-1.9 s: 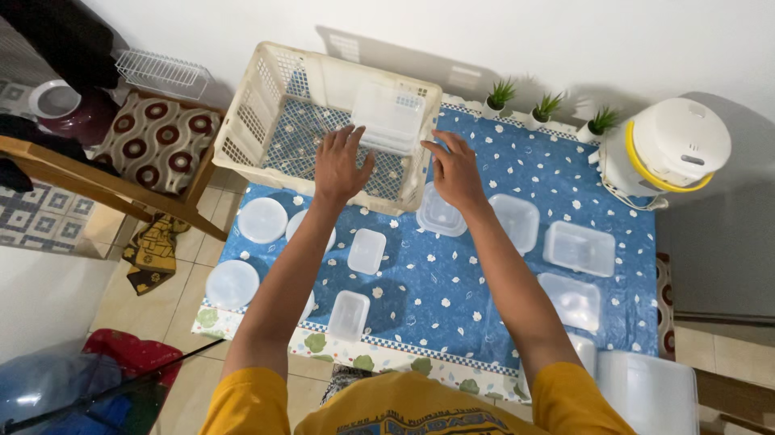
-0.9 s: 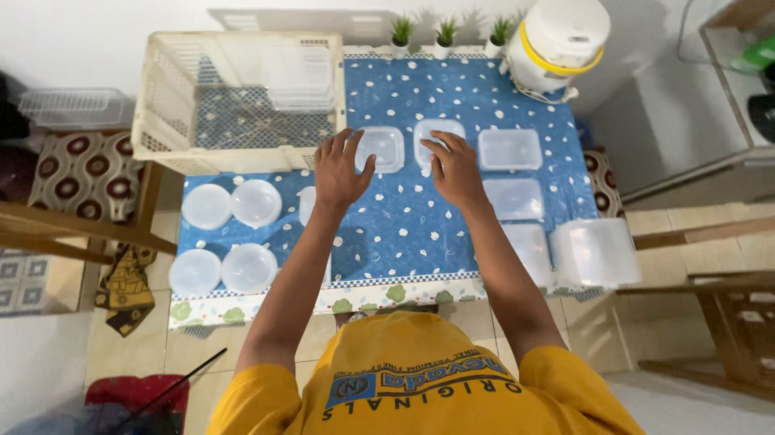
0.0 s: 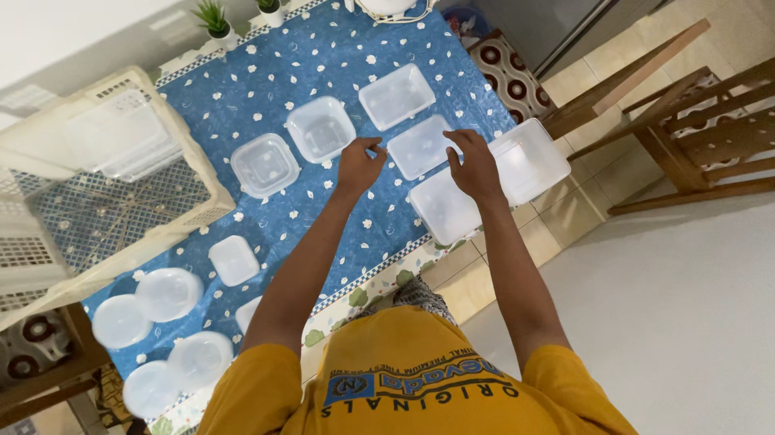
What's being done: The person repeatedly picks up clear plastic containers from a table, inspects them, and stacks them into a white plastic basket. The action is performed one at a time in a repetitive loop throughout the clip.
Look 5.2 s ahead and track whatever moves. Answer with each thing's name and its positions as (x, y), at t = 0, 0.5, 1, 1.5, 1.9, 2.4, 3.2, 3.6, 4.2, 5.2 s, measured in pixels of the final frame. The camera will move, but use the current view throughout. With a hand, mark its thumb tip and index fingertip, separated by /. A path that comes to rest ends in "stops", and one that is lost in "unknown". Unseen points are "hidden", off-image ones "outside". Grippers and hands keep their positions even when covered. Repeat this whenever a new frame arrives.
clear rectangular plastic container: (396, 97) (396, 97) (392, 106) (397, 99) (409, 92) (421, 103) (338, 150) (290, 196) (307, 233) (313, 240)
left hand: (384, 152)/(379, 139) (391, 134)/(369, 119) (388, 126)/(367, 119) (378, 119)/(369, 110) (381, 112)/(373, 98) (384, 126)/(381, 124) (286, 207)/(266, 162) (230, 244)/(222, 227) (276, 265)/(256, 251) (364, 198)/(358, 177)
right hand: (449, 150)/(445, 134) (432, 95)/(432, 80) (419, 80)/(421, 67) (429, 79)/(430, 56) (447, 75)/(449, 65) (465, 110)/(473, 97) (371, 168)/(372, 152) (316, 199)/(313, 193) (321, 242)/(320, 226) (406, 190)/(407, 176)

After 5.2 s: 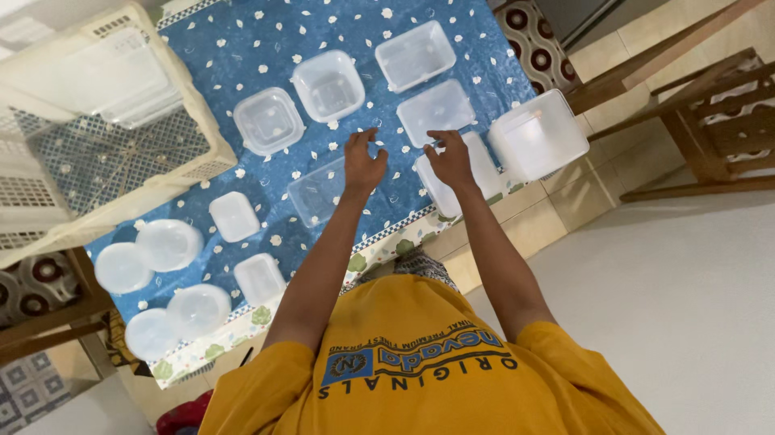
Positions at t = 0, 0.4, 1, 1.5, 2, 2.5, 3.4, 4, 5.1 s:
clear rectangular plastic lid: (435, 112) (435, 112) (433, 119) (444, 107) (425, 75) (323, 104) (281, 150) (321, 146) (320, 195)
left hand: (380, 153)/(376, 131) (424, 149)/(412, 135) (428, 146)/(399, 133) (428, 127)/(410, 109) (384, 107)/(376, 96) (263, 162)/(253, 151) (245, 206)/(228, 190) (258, 208)/(243, 199) (281, 224)/(266, 213)
right hand: (425, 146)/(427, 132) (453, 105)/(460, 87) (450, 93)/(470, 71) (480, 81)/(487, 63) (480, 75)/(490, 49) (358, 101)/(350, 84) (280, 162)/(274, 167) (332, 153)/(328, 158) (327, 192)/(330, 170)

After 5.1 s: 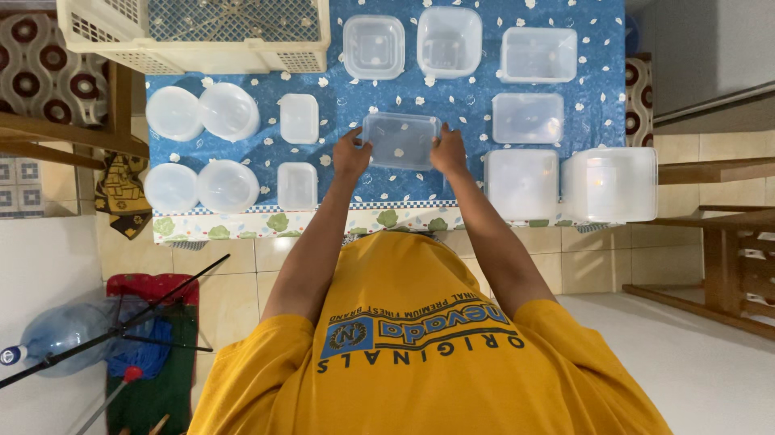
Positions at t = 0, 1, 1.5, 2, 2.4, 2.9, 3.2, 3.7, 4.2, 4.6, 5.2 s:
clear rectangular plastic container: (401, 143) (405, 126) (420, 65) (433, 74) (429, 73) (446, 65) (431, 65) (411, 84) (405, 75) (353, 64) (243, 2)
clear rectangular plastic lid: (401, 139) (406, 122) (423, 62) (438, 76) (434, 76) (452, 67) (434, 66) (413, 86) (405, 77) (344, 64) outside
left hand: (371, 142)/(360, 126) (369, 122)/(364, 108) (361, 33)/(368, 5) (364, 42)/(377, 11) (373, 57)/(369, 2) (392, 105)/(384, 29) (372, 69)/(371, 28) (340, 45)/(367, 43) (322, 38)/(354, 39) (272, 62)/(275, 26) (184, 18)/(176, 12)
right hand: (432, 132)/(444, 113) (438, 121)/(444, 107) (483, 55)/(512, 15) (509, 37)/outside (520, 27)/(480, 17) (540, 22)/(498, 15) (526, 26)/(483, 19) (495, 43)/(474, 14) (478, 54)/(465, 21) (421, 40)/(413, 5) (284, 47)/outside

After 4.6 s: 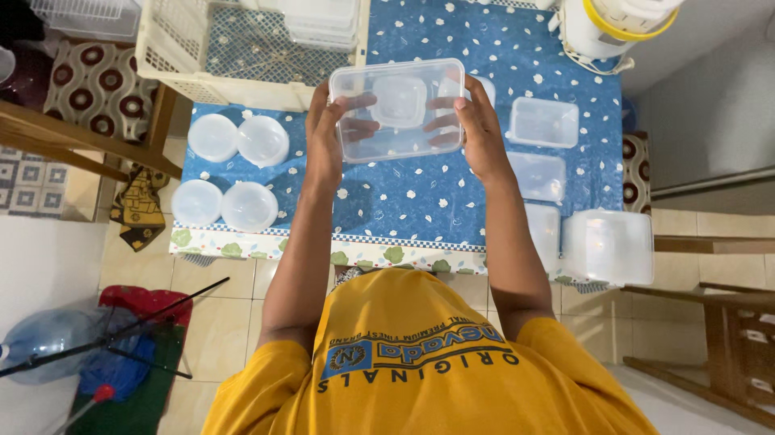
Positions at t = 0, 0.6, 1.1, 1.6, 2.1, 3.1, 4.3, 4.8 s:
clear rectangular plastic container: (397, 111) (320, 63) (324, 19) outside outside stops
clear rectangular plastic lid: (397, 109) (320, 61) (324, 18) outside outside outside stops
left hand: (339, 101)/(343, 75) (267, 62)/(260, 57) (277, 23)/(271, 5) outside outside outside (253, 14)/outside (305, 107)/(290, 77)
right hand: (459, 98)/(453, 73) (344, 92)/(352, 29) (348, 31)/outside outside outside outside outside (386, 100)/(385, 70)

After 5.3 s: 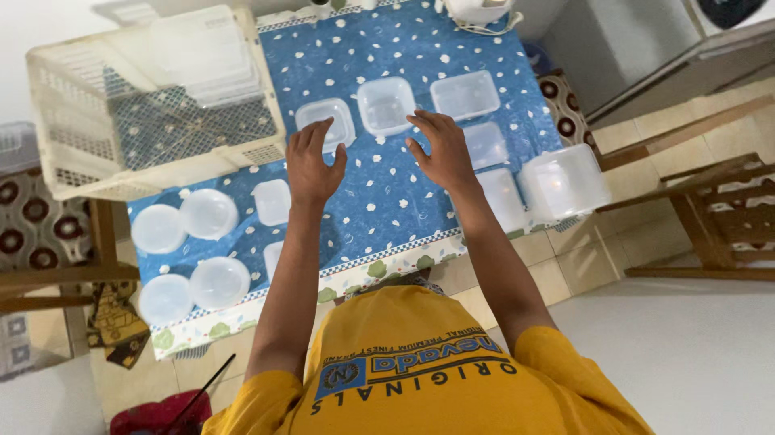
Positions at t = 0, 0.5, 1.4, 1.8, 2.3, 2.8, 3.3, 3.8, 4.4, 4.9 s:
clear rectangular plastic container: (465, 95) (465, 95) (464, 103) (464, 103) (470, 98) (485, 82) (493, 85) (417, 90) (341, 165) (355, 203)
left hand: (339, 146)/(330, 118) (450, 130)/(454, 112) (461, 120)/(443, 107) (463, 117)/(443, 106) (461, 108)/(452, 94) (467, 86)/(462, 85) (467, 96)/(464, 79) (377, 111)/(373, 100) (298, 187)/(294, 181) (322, 219)/(318, 213)
right hand: (405, 139)/(405, 114) (500, 131)/(506, 114) (508, 75)/(513, 66) (509, 68)/(514, 60) (521, 63)/(523, 57) (541, 68)/(546, 62) (556, 92)/(562, 85) (470, 102)/(476, 83) (373, 162)/(371, 158) (378, 196)/(377, 192)

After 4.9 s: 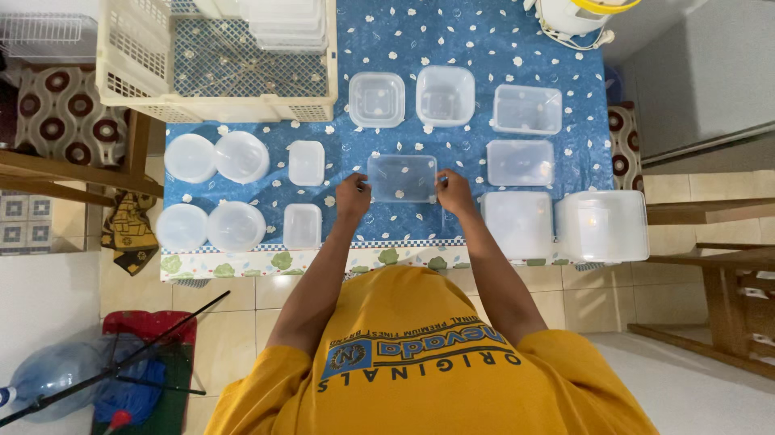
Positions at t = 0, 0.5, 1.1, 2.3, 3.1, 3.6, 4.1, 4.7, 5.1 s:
clear rectangular plastic lid: (521, 163) (521, 163) (521, 163) (525, 161) (538, 155) (487, 122) (405, 113) (384, 124) (402, 156)
left hand: (369, 185)/(366, 178) (380, 167)/(369, 161) (497, 159)/(497, 145) (532, 171)/(524, 155) (528, 153)/(524, 140) (456, 132)/(455, 119) (365, 129)/(362, 115) (387, 146)/(388, 131) (371, 161)/(363, 139)
right hand: (433, 177)/(432, 172) (441, 176)/(451, 158) (537, 183)/(548, 170) (572, 146)/(602, 131) (594, 148)/(617, 133) (551, 130)/(563, 105) (431, 125)/(439, 105) (428, 123)/(414, 122) (436, 154)/(438, 135)

